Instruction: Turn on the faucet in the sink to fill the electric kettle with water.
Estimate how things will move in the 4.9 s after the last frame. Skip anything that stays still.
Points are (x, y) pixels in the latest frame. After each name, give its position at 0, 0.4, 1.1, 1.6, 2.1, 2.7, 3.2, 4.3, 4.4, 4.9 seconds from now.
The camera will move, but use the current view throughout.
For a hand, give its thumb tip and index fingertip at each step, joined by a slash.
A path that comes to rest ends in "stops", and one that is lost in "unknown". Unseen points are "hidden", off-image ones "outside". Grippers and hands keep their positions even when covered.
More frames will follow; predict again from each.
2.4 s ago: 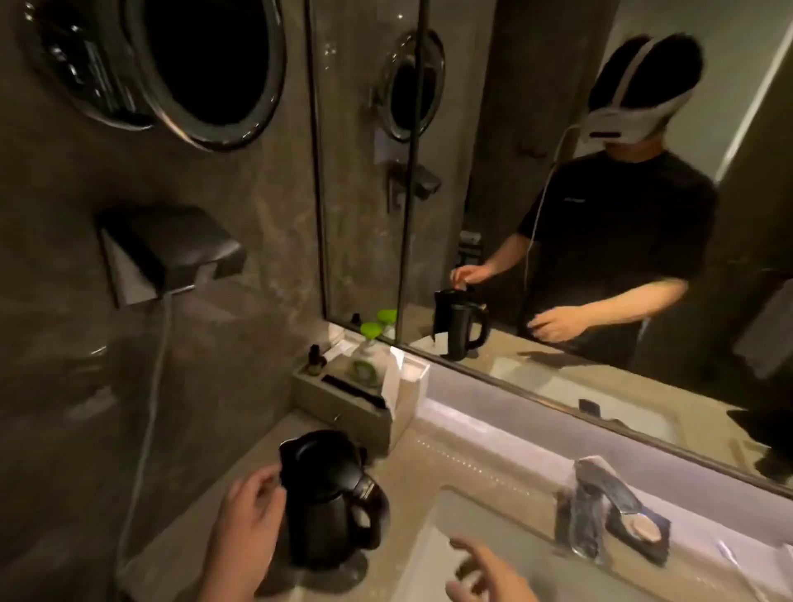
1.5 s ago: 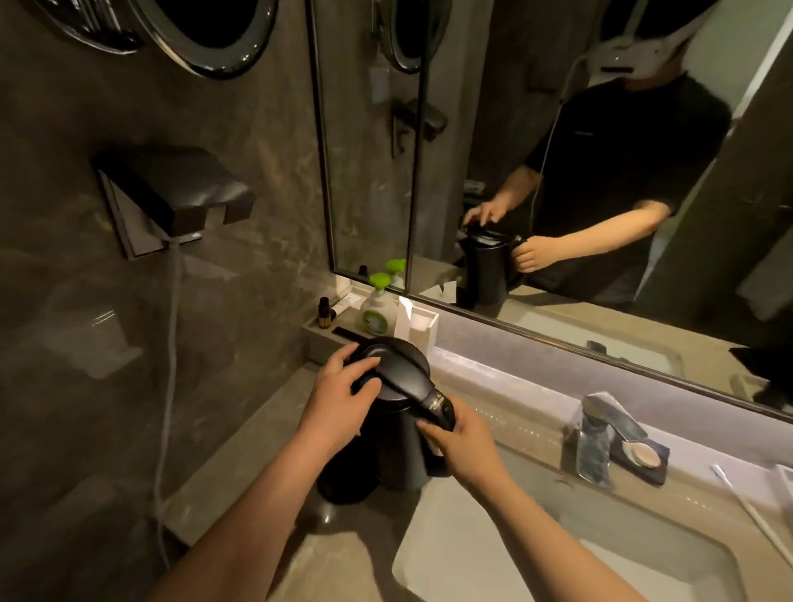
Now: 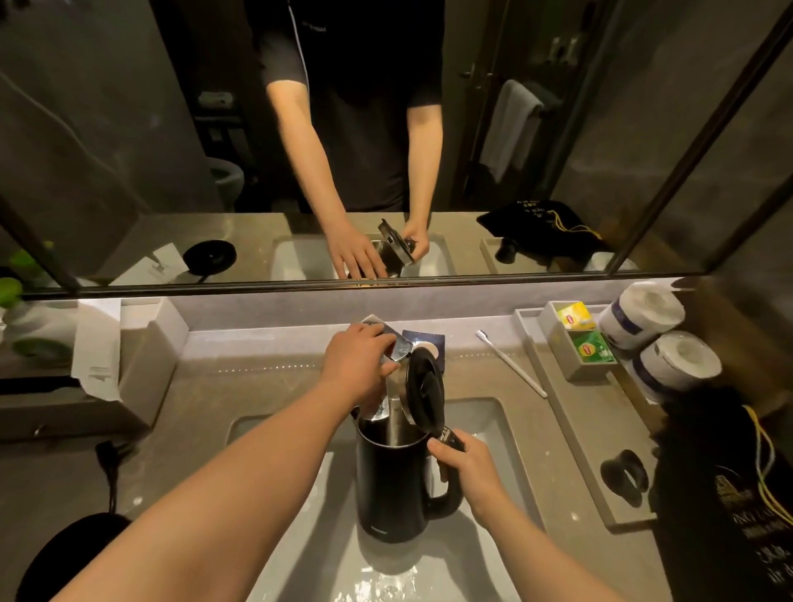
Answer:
left hand: (396, 360)/(393, 339) (394, 340)/(389, 340) (376, 357)/(386, 337) (369, 360)/(385, 332) (366, 363)/(381, 327) stops
right hand: (427, 445)/(434, 456) (424, 438)/(428, 446) (419, 441)/(424, 449) (416, 437)/(418, 447) (415, 440)/(419, 450) (412, 440)/(415, 450) (413, 441)/(415, 450) (411, 442)/(415, 452) stops

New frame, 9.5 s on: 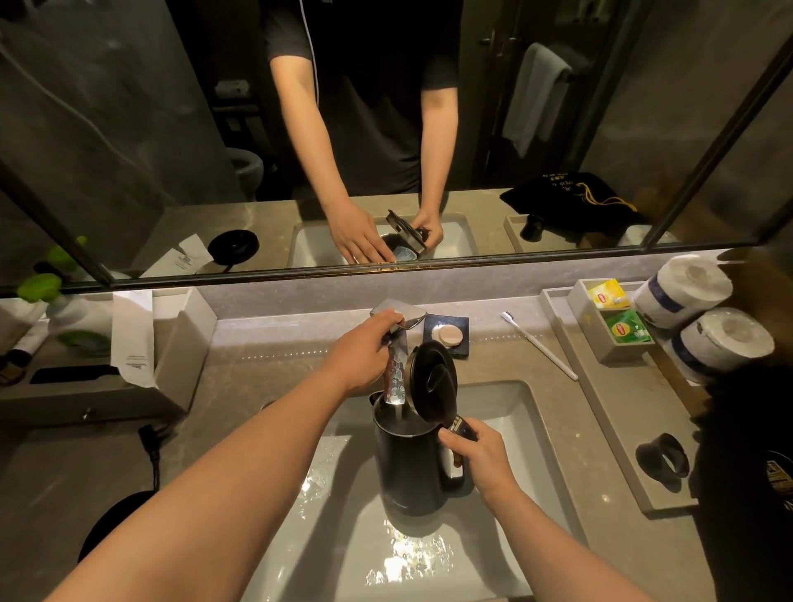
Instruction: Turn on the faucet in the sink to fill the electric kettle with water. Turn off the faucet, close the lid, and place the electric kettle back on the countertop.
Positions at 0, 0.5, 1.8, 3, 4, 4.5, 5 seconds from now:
black electric kettle: (411, 447) (410, 448) (411, 449) (454, 473) (246, 504) (37, 560) (26, 560)
left hand: (384, 345)/(401, 312) (382, 346)/(400, 312) (381, 347)/(402, 316) (407, 401)/(411, 378) (156, 463)/(178, 442) outside outside
right hand: (439, 432)/(444, 439) (438, 434)/(444, 443) (438, 435)/(444, 441) (507, 465)/(505, 459) (291, 475)/(293, 453) (96, 514)/(108, 488) (90, 517)/(92, 492)

